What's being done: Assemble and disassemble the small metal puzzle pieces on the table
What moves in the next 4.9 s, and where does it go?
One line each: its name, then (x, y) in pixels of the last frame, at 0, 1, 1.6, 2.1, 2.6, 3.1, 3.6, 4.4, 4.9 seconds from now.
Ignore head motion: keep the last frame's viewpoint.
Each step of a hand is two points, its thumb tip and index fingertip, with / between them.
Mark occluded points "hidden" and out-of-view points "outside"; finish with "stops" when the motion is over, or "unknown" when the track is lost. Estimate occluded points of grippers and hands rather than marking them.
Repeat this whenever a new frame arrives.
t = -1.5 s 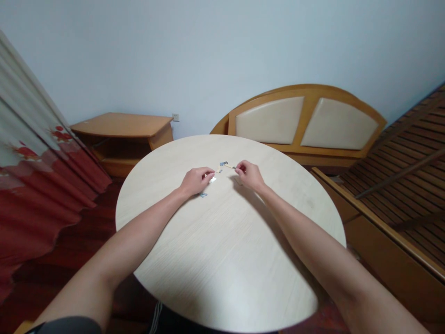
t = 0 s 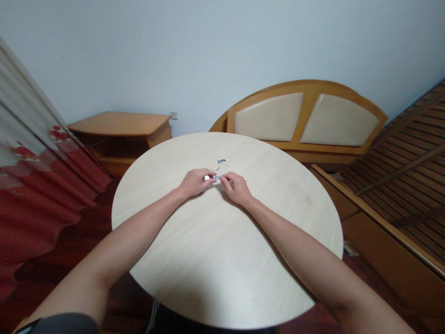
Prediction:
silver metal strip: (216, 177) (217, 178) (217, 177) (217, 177) (217, 177) (217, 177) (216, 180) (191, 192) (191, 192)
left hand: (215, 181)/(217, 176) (214, 179)/(215, 178) (215, 180)/(215, 177) (214, 180)/(215, 176) (214, 179)/(215, 178) (213, 179)/(215, 179) (216, 182)/(218, 175) (196, 189)/(204, 183) (199, 177)/(202, 178)

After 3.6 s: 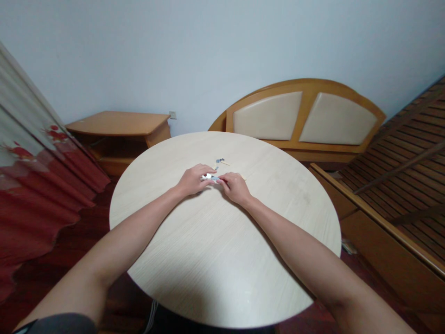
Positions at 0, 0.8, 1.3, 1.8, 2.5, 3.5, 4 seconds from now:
silver metal strip: (215, 179) (190, 192) (190, 191) (190, 191) hidden hidden hidden
thin wooden stick: (225, 163) (225, 163) (225, 163) (225, 164) (217, 176) stops
left hand: (215, 181)/(216, 174) (195, 189)/(202, 183) (198, 176)/(200, 177) (200, 174)/(203, 176) (214, 179)/(215, 179) (213, 178)/(214, 178) (212, 175)/(214, 175)
right hand: (217, 181)/(216, 182) (219, 178)/(218, 186) (220, 178)/(219, 182) (231, 167)/(230, 167) (221, 180)/(217, 182) (222, 177)/(219, 178) (222, 175)/(219, 177)

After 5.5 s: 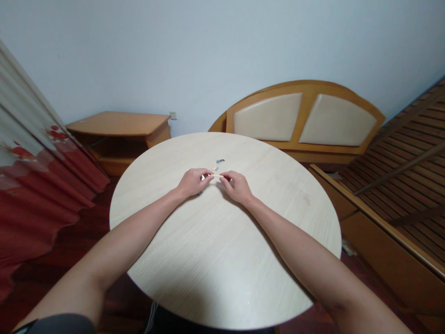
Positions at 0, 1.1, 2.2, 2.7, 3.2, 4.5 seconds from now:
thin wooden stick: (217, 174) (216, 178) (239, 166) (237, 173) (236, 175) hidden
right hand: (221, 178)/(218, 178) (217, 181)/(215, 182) (239, 169)/(240, 171) (239, 176)/(243, 179) (239, 174)/(243, 177) (222, 170)/(222, 170)

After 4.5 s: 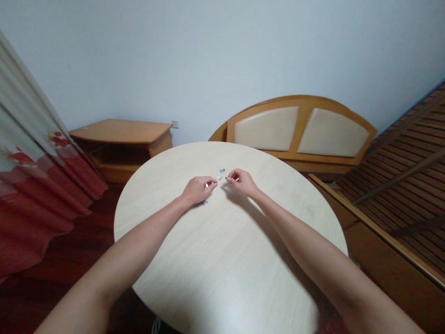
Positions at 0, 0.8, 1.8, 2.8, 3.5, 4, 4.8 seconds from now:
small dark metal piece: (227, 178) (225, 189) stops
left hand: (215, 185)/(218, 184) (222, 190)/(222, 191) (222, 191)/(223, 188) (222, 191)/(223, 187) (223, 193)/(224, 189) stops
right hand: (227, 179)/(227, 180) (226, 190)/(223, 192) (226, 189)/(223, 191) (227, 187)/(224, 192) (226, 188)/(227, 197) (227, 188)/(225, 196) (223, 189)/(222, 194)

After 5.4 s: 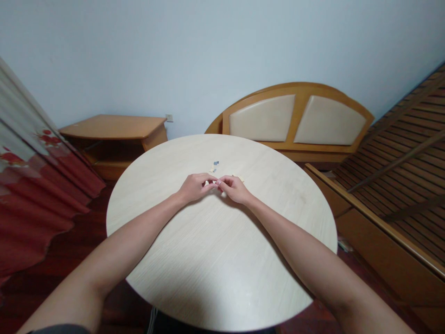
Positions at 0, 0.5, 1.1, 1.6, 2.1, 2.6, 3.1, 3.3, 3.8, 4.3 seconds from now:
small dark metal piece: (217, 183) (236, 189) (241, 190) (241, 190) (241, 190) (241, 190) (241, 190) hidden hidden hidden
small dark metal piece: (218, 161) (218, 161) (218, 161) (218, 161) (219, 162) (227, 171) (223, 169) (214, 168) (215, 178) (215, 178)
left hand: (217, 185)/(218, 183) (214, 182)/(215, 180) (208, 178)/(210, 177) (202, 174)/(205, 174) (203, 175)/(206, 175) (205, 177)/(208, 177) (207, 178)/(209, 179) (207, 177)/(209, 178) (214, 181)/(214, 180) (214, 183)/(215, 179)
right hand: (215, 182)/(216, 188) (234, 189)/(239, 194) (246, 176)/(247, 181) (222, 166)/(219, 164) (221, 166)/(221, 164) (232, 171)/(229, 170) (226, 174)/(223, 174) (216, 170)/(212, 171) (217, 178)/(214, 181) (217, 179)/(213, 182)

